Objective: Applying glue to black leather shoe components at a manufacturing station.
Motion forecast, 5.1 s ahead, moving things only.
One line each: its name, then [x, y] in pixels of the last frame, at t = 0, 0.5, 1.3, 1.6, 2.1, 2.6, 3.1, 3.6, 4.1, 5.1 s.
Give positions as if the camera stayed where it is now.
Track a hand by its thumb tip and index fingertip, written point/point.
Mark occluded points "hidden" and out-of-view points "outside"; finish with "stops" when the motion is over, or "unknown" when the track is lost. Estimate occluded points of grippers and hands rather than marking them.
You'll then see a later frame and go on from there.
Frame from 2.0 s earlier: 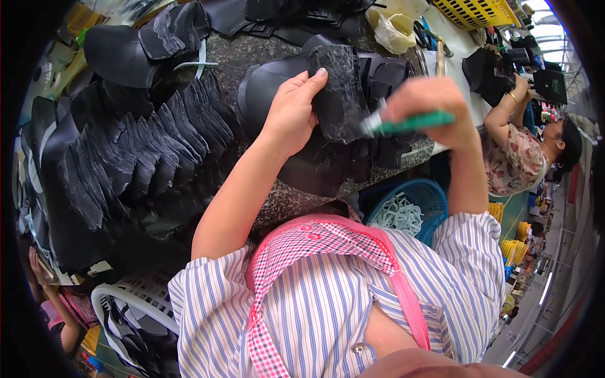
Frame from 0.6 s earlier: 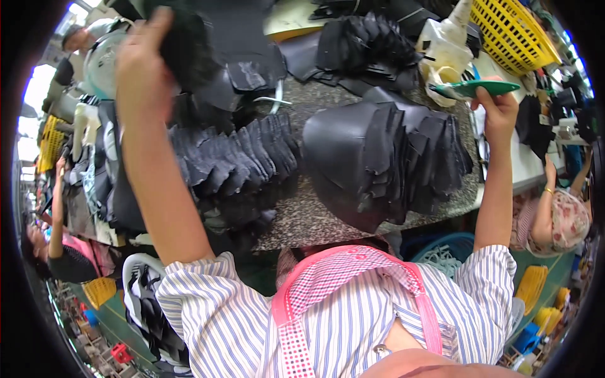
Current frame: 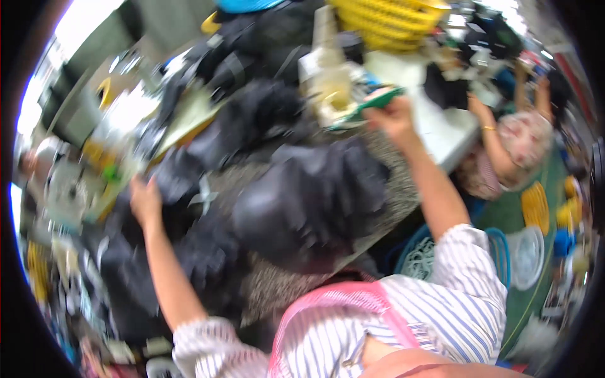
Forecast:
green glue brush: [371, 104] [342, 106] [332, 147] [342, 172] [330, 153] [348, 94] [355, 106] [358, 125] [352, 92] [341, 200]
black leather shoe piece: [272, 208] [276, 201] [287, 200] [284, 199] [289, 202] [263, 187] [126, 208] [165, 212] stops
black leather shoe piece: hidden hidden hidden hidden hidden hidden [277, 213] [277, 213] [275, 208] [287, 201]
left hand: [155, 179]/[139, 178] [289, 214]/[278, 200] [294, 190]/[305, 190] [291, 191]/[302, 191] [297, 189]/[308, 190] [244, 183]/[255, 179] [114, 184]/[113, 184] [264, 210]/[254, 200] [286, 203]/[282, 202] [294, 188]/[304, 189]
right hand: [366, 112]/[366, 108] [341, 115]/[342, 111] [335, 149]/[332, 147] [339, 177]/[336, 172] [331, 160]/[330, 154] [347, 99]/[345, 93] [357, 104]/[359, 103] [367, 118]/[358, 107] [351, 93]/[352, 90] [340, 203]/[334, 200]

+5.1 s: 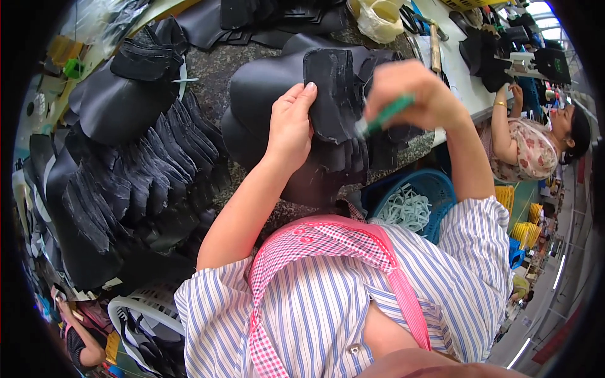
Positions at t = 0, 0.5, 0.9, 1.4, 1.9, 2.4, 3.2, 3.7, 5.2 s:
green glue brush: [385, 114] [361, 28] [412, 12] [428, 28] [421, 58] [382, 107] [386, 26] [378, 109] [389, 12]
black leather shoe piece: [302, 94] [299, 95] [54, 76] [113, 84] [120, 99] [120, 99] [120, 99] [120, 99] hidden
black leather shoe piece: hidden hidden [284, 127] [284, 127] [308, 116] [310, 118] [315, 119] [307, 119] [113, 101]
right hand: [380, 117]/[377, 111] [363, 38]/[359, 34] [416, 13]/[414, 13] [437, 29]/[433, 25] [427, 59]/[415, 48] [379, 105]/[375, 96] [388, 37]/[385, 33] [378, 117]/[382, 106] [392, 16]/[397, 15]

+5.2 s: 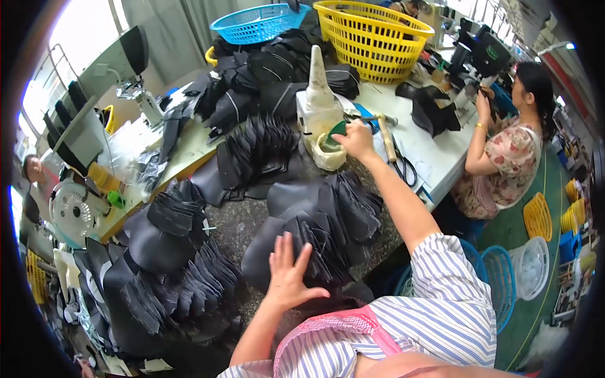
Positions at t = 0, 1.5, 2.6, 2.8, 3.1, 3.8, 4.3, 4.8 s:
green glue brush: [336, 134] [319, 227] [319, 154] [323, 250] [328, 234] [334, 207] [324, 229] [327, 240]
black leather shoe piece: [279, 250] [292, 243] [290, 236] [279, 233] [239, 217] [157, 247] stops
black leather shoe piece: hidden hidden hidden hidden [260, 252] [260, 252] [280, 240] [282, 239]
left hand: [315, 281]/[290, 239] [305, 226]/[298, 214] [296, 219]/[295, 211] [286, 214]/[285, 206] [235, 201]/[227, 191] [163, 227]/[146, 223] [303, 238]/[293, 223] [303, 239]/[294, 223]
right hand: [339, 136]/[343, 133] [322, 239]/[322, 232] [327, 161]/[322, 158] [329, 243]/[316, 239] [331, 235]/[318, 228] [338, 193]/[331, 193] [329, 234]/[321, 228] [336, 240]/[331, 232]

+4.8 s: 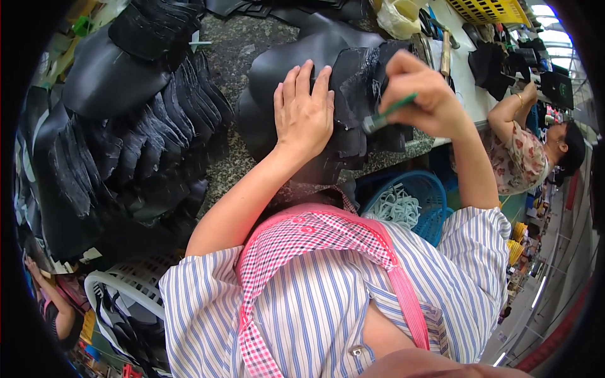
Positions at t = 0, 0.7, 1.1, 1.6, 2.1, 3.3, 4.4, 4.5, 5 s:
green glue brush: [389, 112] [421, 9] [464, 24] [447, 36] [451, 46] [429, 61] [439, 76] [443, 79] [440, 99]
black leather shoe piece: [320, 83] [327, 78] [260, 44] [69, 89] [117, 67] stops
black leather shoe piece: hidden hidden hidden [298, 109] [298, 109] [314, 82] [304, 86] stops
left hand: [330, 97]/[327, 72] [342, 92]/[337, 66] [246, 31]/[237, 14] [84, 60]/[70, 61] [297, 102]/[286, 66] [337, 80]/[332, 54] [328, 82]/[318, 50] [330, 82]/[316, 46] [333, 87]/[322, 55]
right hand: [401, 118]/[402, 105] [420, 25]/[422, 17] [472, 28]/[469, 23] [456, 36]/[450, 32] [464, 51]/[458, 42] [414, 73]/[414, 62] [452, 78]/[437, 74] [457, 81]/[443, 80] [452, 100]/[440, 95]

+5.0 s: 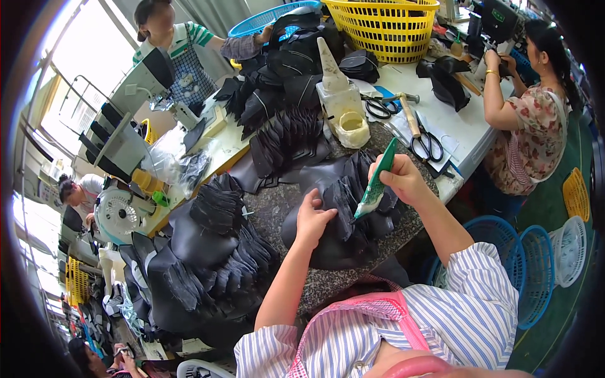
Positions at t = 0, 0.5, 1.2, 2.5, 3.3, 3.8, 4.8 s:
green glue brush: [376, 181] [385, 208] [351, 235] [361, 114] [368, 115] [365, 114] [354, 112]
black leather shoe piece: [323, 215] [316, 217] [274, 194] [201, 240] stops
black leather shoe piece: hidden hidden hidden [308, 233] [308, 233] [308, 233] [303, 192]
left hand: [335, 211]/[321, 192] [324, 212]/[323, 193] [264, 198]/[259, 186] [98, 269]/[64, 222] [134, 266]/[64, 239] [282, 225]/[262, 206] [339, 229]/[320, 181]
right hand: [382, 176]/[378, 177] [387, 196]/[373, 198] [350, 235]/[341, 230] [364, 113]/[369, 108] [367, 111]/[372, 106] [362, 114]/[367, 111] [378, 189]/[376, 162]

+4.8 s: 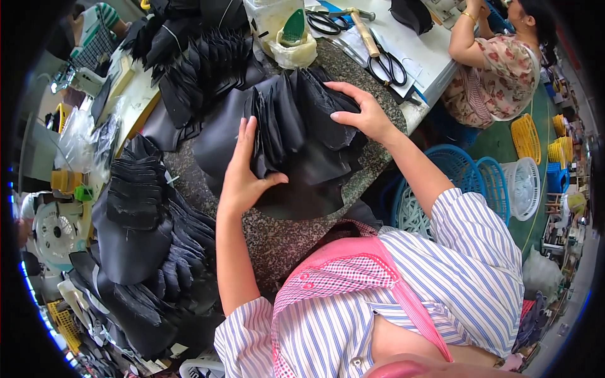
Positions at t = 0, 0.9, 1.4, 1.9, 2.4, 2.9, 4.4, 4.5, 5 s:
green glue brush: [293, 27] [293, 27] [293, 33] [345, 21] [313, 67] [321, 126] outside [304, 31] [306, 40]
black leather shoe piece: [234, 137] [233, 148] [241, 142] [257, 135] [249, 134] [250, 136] [233, 126] [194, 135] [87, 270]
stack of black leather shoe pieces: [284, 140] [268, 147] [286, 149] stops
left hand: [289, 177]/[254, 118] [293, 155]/[275, 112] [264, 153]/[235, 137] [279, 142]/[253, 126] [266, 129]/[268, 117] [268, 130]/[270, 116] [219, 146]/[220, 131] [171, 164]/[168, 144] [84, 257]/[90, 262]
right hand: [334, 119]/[328, 85] [294, 131]/[292, 92] [296, 39]/[304, 29] [344, 27]/[343, 24] [323, 65]/[313, 59] [322, 118]/[313, 114] outside [313, 21]/[282, 15] [314, 20]/[291, 27]

